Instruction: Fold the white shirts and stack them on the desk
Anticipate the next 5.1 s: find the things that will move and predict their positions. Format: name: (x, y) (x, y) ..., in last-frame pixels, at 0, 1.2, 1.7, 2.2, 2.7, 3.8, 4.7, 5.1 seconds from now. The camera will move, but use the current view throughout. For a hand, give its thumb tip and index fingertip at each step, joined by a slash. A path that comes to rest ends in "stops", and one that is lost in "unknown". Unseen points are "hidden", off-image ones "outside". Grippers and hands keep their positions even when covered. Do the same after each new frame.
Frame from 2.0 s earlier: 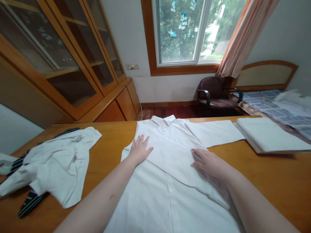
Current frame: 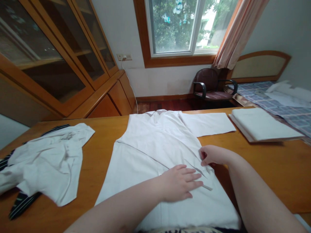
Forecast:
left hand: (193, 196)/(201, 183) (194, 202)/(204, 188) (194, 202)/(205, 188) (192, 189)/(198, 186) (173, 151)/(170, 140) (151, 140)/(149, 134) (149, 138)/(150, 138) (150, 146)/(149, 147)
right hand: (204, 166)/(205, 161) (208, 132)/(215, 129) (206, 129)/(211, 121) (192, 139)/(191, 135) (189, 143)/(187, 132) (193, 136)/(192, 136) (193, 135)/(192, 133) (194, 137)/(193, 136)

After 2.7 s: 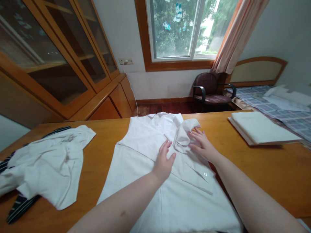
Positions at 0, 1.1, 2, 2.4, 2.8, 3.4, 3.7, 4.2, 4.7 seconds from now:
left hand: (173, 153)/(171, 142) (152, 143)/(150, 137) (150, 141)/(150, 141) (151, 148)/(150, 149) (146, 151)/(147, 151) (153, 147)/(147, 151) (153, 152)/(147, 153) stops
right hand: (190, 146)/(187, 135) (193, 139)/(192, 138) (193, 138)/(192, 136) (194, 139)/(193, 139) (196, 141)/(192, 139) (190, 142)/(195, 148) (194, 137)/(195, 139) (180, 135)/(177, 127) (180, 129)/(180, 122)

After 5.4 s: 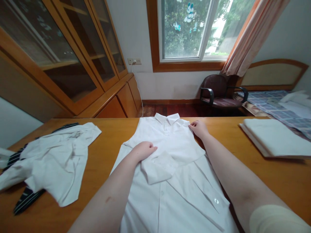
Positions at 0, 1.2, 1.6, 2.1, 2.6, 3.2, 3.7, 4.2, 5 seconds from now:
left hand: (156, 148)/(151, 153) (154, 148)/(152, 150) (154, 147)/(152, 150) (154, 145)/(151, 150) (152, 144)/(151, 148) (152, 144)/(151, 147) (152, 144)/(151, 147) (151, 143)/(150, 146) (149, 140)/(149, 141)

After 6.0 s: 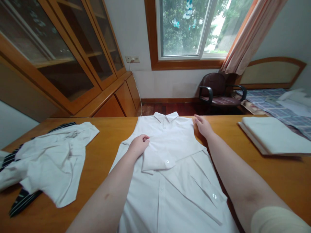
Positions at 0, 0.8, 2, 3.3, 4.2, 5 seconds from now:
left hand: (148, 141)/(149, 140) (152, 139)/(154, 137) (127, 169)/(131, 165) (117, 192)/(127, 179) (133, 187)/(137, 172) (133, 191)/(136, 173)
right hand: (196, 118)/(195, 115) (200, 134)/(202, 134) (187, 141)/(188, 132) (187, 148)/(183, 138) (188, 141)/(185, 133) (187, 140)/(191, 129)

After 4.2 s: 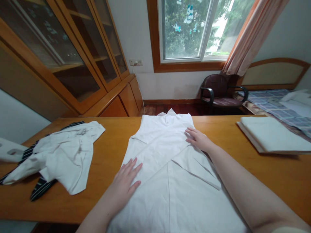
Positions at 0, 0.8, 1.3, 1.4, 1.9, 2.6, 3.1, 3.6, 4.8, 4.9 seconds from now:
left hand: (137, 179)/(140, 166) (136, 182)/(139, 167) (151, 152)/(152, 140) (155, 150)/(157, 139) (159, 164)/(161, 151) (152, 140)/(147, 132) (142, 135)/(138, 131) (144, 133)/(141, 128) (140, 130)/(141, 129) (140, 130)/(141, 129)
right hand: (187, 139)/(185, 132) (187, 138)/(190, 128) (185, 143)/(185, 131) (185, 143)/(185, 131) (186, 142)/(190, 141) (187, 138)/(189, 129) (193, 132)/(195, 125) (195, 126)/(197, 123) (196, 133)/(195, 130) (197, 132)/(196, 129)

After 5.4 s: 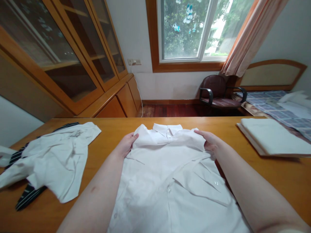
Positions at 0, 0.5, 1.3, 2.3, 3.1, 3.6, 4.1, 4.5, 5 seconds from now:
white button-up shirt: (170, 176) (169, 176) (170, 190) (173, 162) stops
left hand: (140, 134)/(142, 134) (137, 135)/(139, 132) (139, 173)/(144, 154) (166, 192)/(174, 169) (170, 184)/(174, 162) (150, 139)/(149, 130) (150, 139)/(149, 134) (141, 136)/(143, 139) (142, 142)/(141, 137)
right hand: (194, 131)/(193, 134) (195, 132)/(196, 130) (196, 171)/(194, 164) (197, 179)/(192, 164) (188, 161)/(189, 146) (197, 137)/(199, 129) (197, 136)/(199, 129) (211, 132)/(210, 136) (206, 136)/(207, 134)

